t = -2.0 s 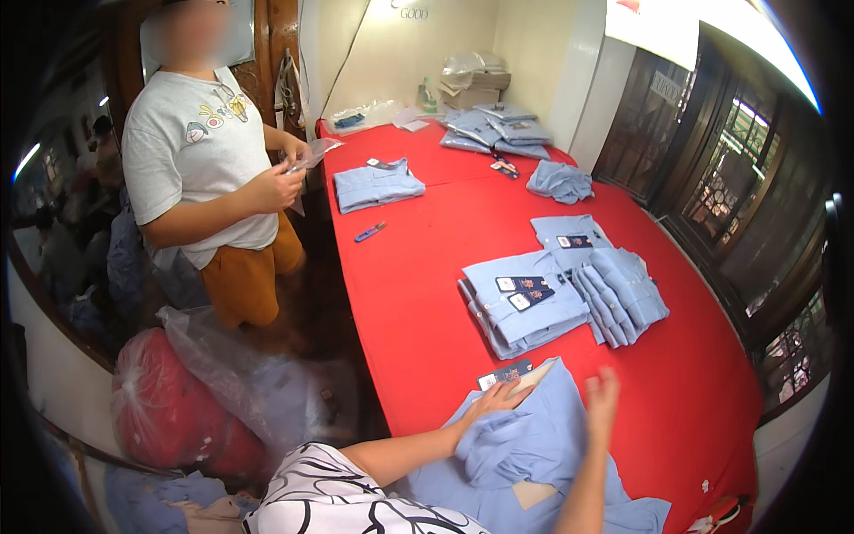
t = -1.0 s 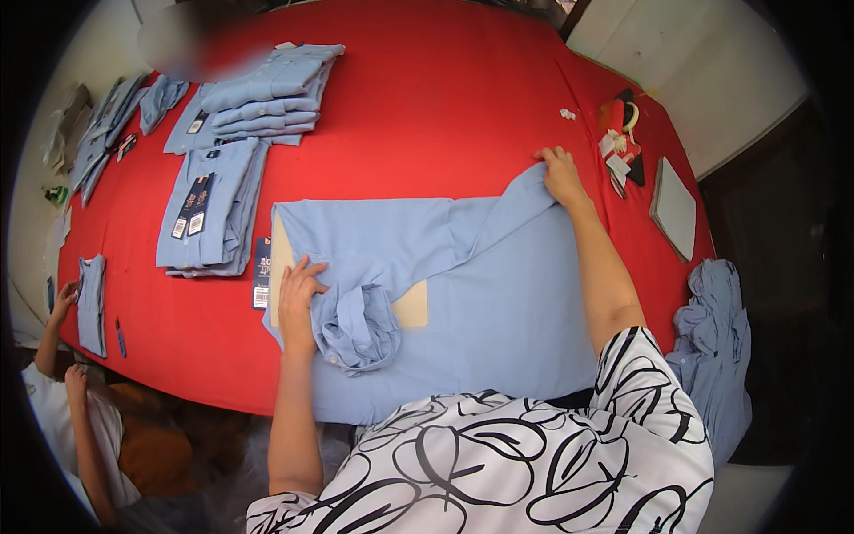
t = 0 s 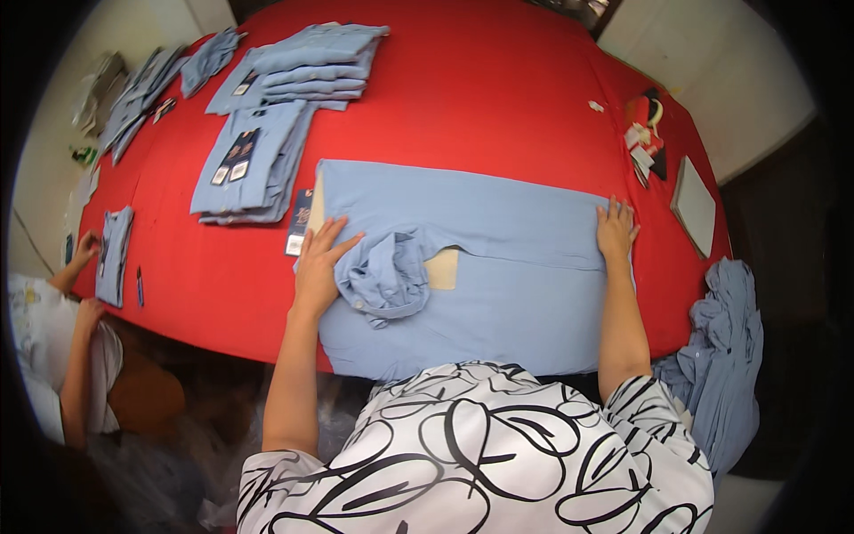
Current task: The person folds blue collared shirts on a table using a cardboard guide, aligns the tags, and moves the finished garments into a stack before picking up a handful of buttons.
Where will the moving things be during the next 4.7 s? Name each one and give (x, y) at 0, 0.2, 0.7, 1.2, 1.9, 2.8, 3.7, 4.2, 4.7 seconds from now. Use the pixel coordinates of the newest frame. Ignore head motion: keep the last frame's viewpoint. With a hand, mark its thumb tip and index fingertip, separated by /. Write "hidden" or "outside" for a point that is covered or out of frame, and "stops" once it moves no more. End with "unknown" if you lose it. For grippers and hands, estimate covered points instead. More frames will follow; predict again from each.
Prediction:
left hand: (347, 260)/(361, 235) (341, 258)/(359, 235) (350, 256)/(360, 235) (357, 259)/(347, 237) (354, 260)/(339, 225) (382, 250)/(381, 236) (500, 247)/(502, 213) (501, 244)/(507, 210) (359, 260)/(358, 213)
right hand: (598, 207)/(613, 195) (493, 227)/(498, 194) (419, 399)/(382, 398) (517, 274)/(519, 257) (497, 257)/(496, 257) (525, 250)/(521, 249) (513, 216)/(516, 224) (628, 387)/(638, 392) (444, 394)/(447, 385)

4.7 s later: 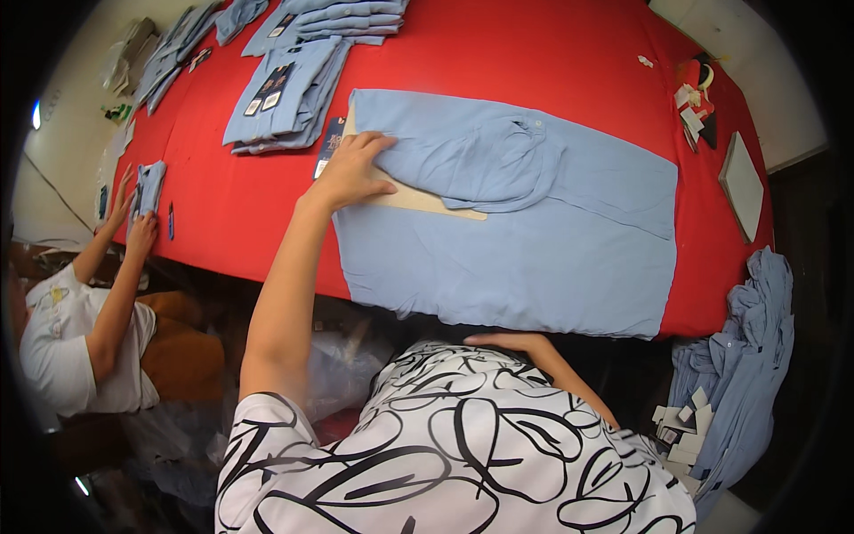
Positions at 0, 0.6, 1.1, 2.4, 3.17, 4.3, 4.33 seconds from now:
light blue shirt with hang tag: (504, 214) (500, 163) (519, 173) (522, 179) (509, 174) (490, 157) (491, 154)
left hand: (390, 188)/(391, 141) (377, 147)/(373, 147) (387, 135)/(380, 123) (366, 126)/(355, 124) (370, 133)/(359, 129) (381, 132)/(378, 117) (380, 132)/(377, 117)
right hand: (467, 339)/(473, 332) (522, 173)/(502, 165) (665, 272)/(667, 264) (701, 245)/(714, 249) (685, 347)/(697, 353) (478, 185)/(464, 176) (482, 187)/(469, 179)

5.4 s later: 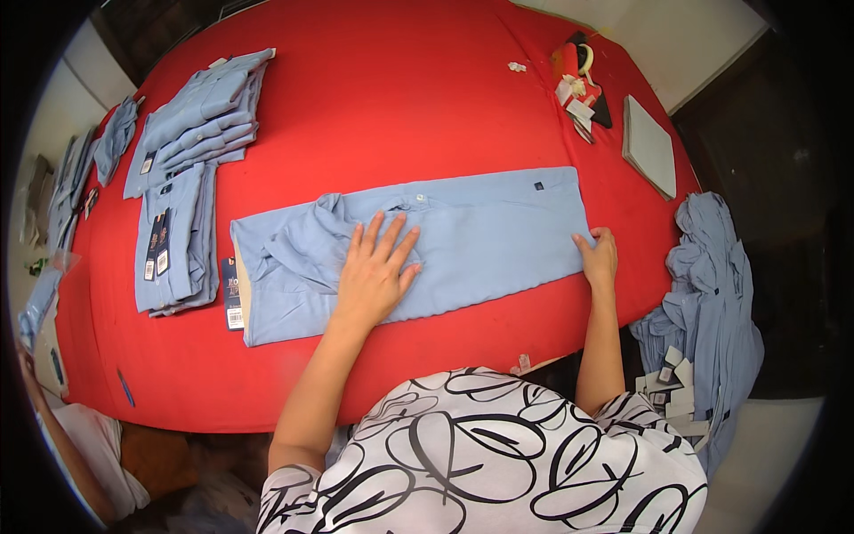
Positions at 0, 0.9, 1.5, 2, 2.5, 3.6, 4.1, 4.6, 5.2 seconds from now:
light blue shirt with hang tag: (414, 251) (386, 255) (381, 252) (373, 254) (328, 266) (332, 259) (334, 258) (335, 261) (326, 255)
left hand: (409, 262)/(413, 229) (417, 265)/(415, 228) (420, 264)/(422, 232) (414, 258)/(411, 229) (400, 229)/(377, 209) (280, 287)/(263, 293) (305, 272)/(299, 246) (315, 284)/(300, 248) (293, 277)/(283, 257)
right hand: (576, 236)/(595, 231) (467, 271)/(465, 253) (476, 229)/(479, 208) (502, 222)/(522, 207) (495, 203)/(447, 210) (398, 213)/(397, 210) (399, 212)/(406, 210) (435, 245)/(426, 234) (392, 235)/(381, 240)

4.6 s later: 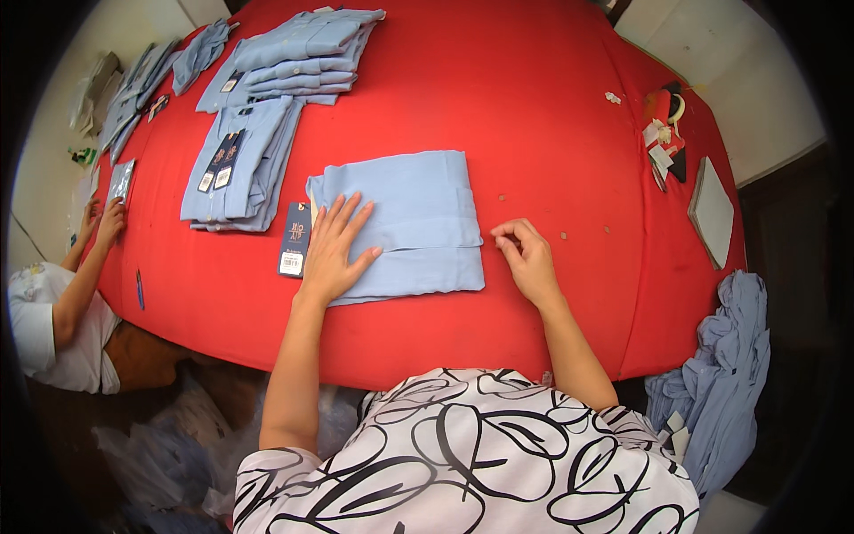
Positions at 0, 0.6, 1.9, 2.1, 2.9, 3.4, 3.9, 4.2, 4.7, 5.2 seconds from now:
light blue shirt with hang tag: (400, 227) (393, 219) (443, 198) (441, 196) (442, 199) (473, 239) (455, 261) (455, 266) (455, 259) (449, 256)
cardboard folding guide: hidden hidden (450, 272) (451, 270) (449, 283) (493, 309) (454, 184) (454, 189) (454, 188) (447, 189)
left hand: (373, 243)/(369, 204) (352, 230)/(348, 208) (390, 260)/(383, 251) (390, 261)/(381, 263) (392, 263)/(371, 264) (332, 235)/(348, 219) (395, 182)/(396, 176) (398, 180)/(395, 176) (397, 179)/(401, 171) (392, 187)/(379, 168)
right hand: (500, 241)/(494, 228) (465, 218)/(450, 220) (511, 246)/(514, 238) (507, 241)/(512, 238) (502, 254)/(519, 221) (613, 225)/(602, 190) (506, 181)/(505, 177) (507, 179)/(508, 183) (505, 173)/(506, 178) (509, 181)/(512, 180)

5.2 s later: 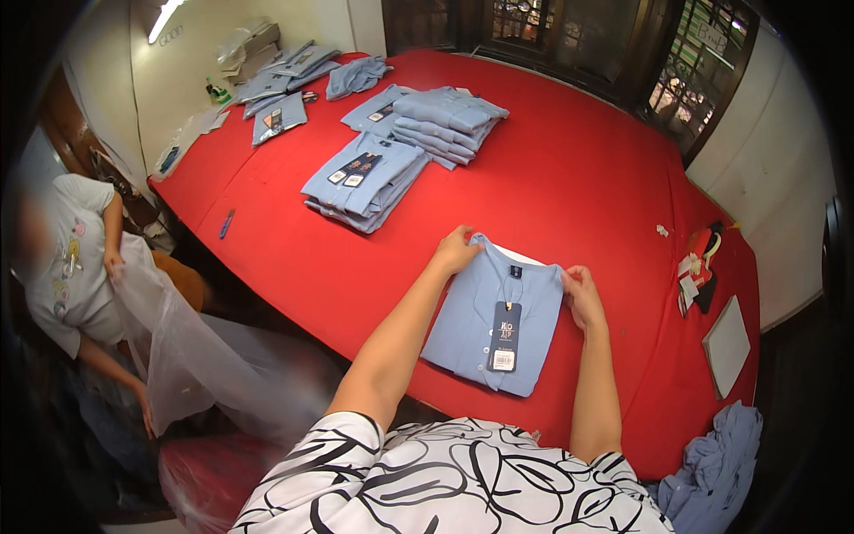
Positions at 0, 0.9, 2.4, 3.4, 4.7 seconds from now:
light blue shirt with hang tag: (498, 316) (373, 185) (370, 166) stops
cardboard folding guide: (518, 256) (398, 123) hidden hidden hidden
bundle of unfolded blue shirts: (714, 474) (714, 474) (714, 474) (680, 529) outside
left hand: (476, 248)/(472, 231) (339, 136)/(356, 114) (419, 255)/(448, 243) (682, 487)/(694, 471) unknown
right hand: (562, 274)/(565, 274) (431, 162)/(438, 135) unknown

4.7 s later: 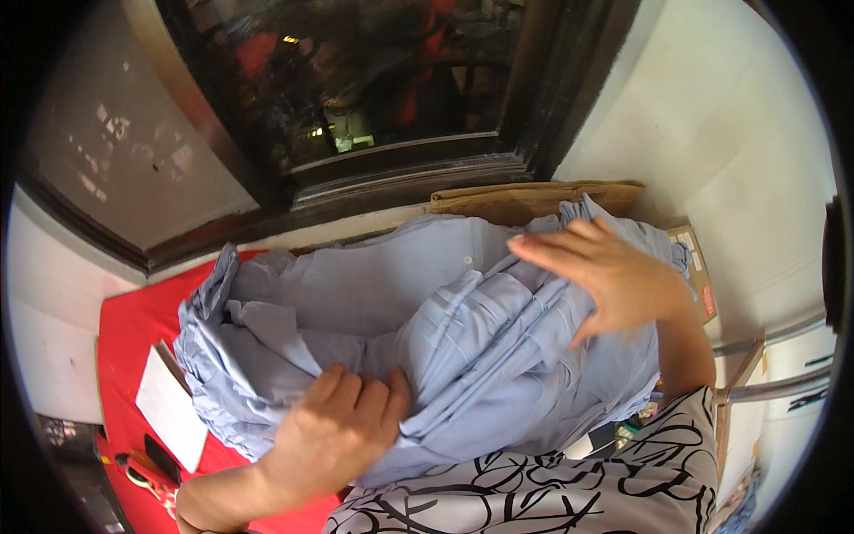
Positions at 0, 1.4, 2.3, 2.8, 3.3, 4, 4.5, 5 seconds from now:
bundle of unfolded blue shirts: (440, 360) hidden hidden hidden outside outside outside hidden
handful of small white buttons: (169, 509) (169, 509) (169, 509) (169, 509) hidden hidden outside outside
right hand: (580, 334)/(521, 247) outside unknown

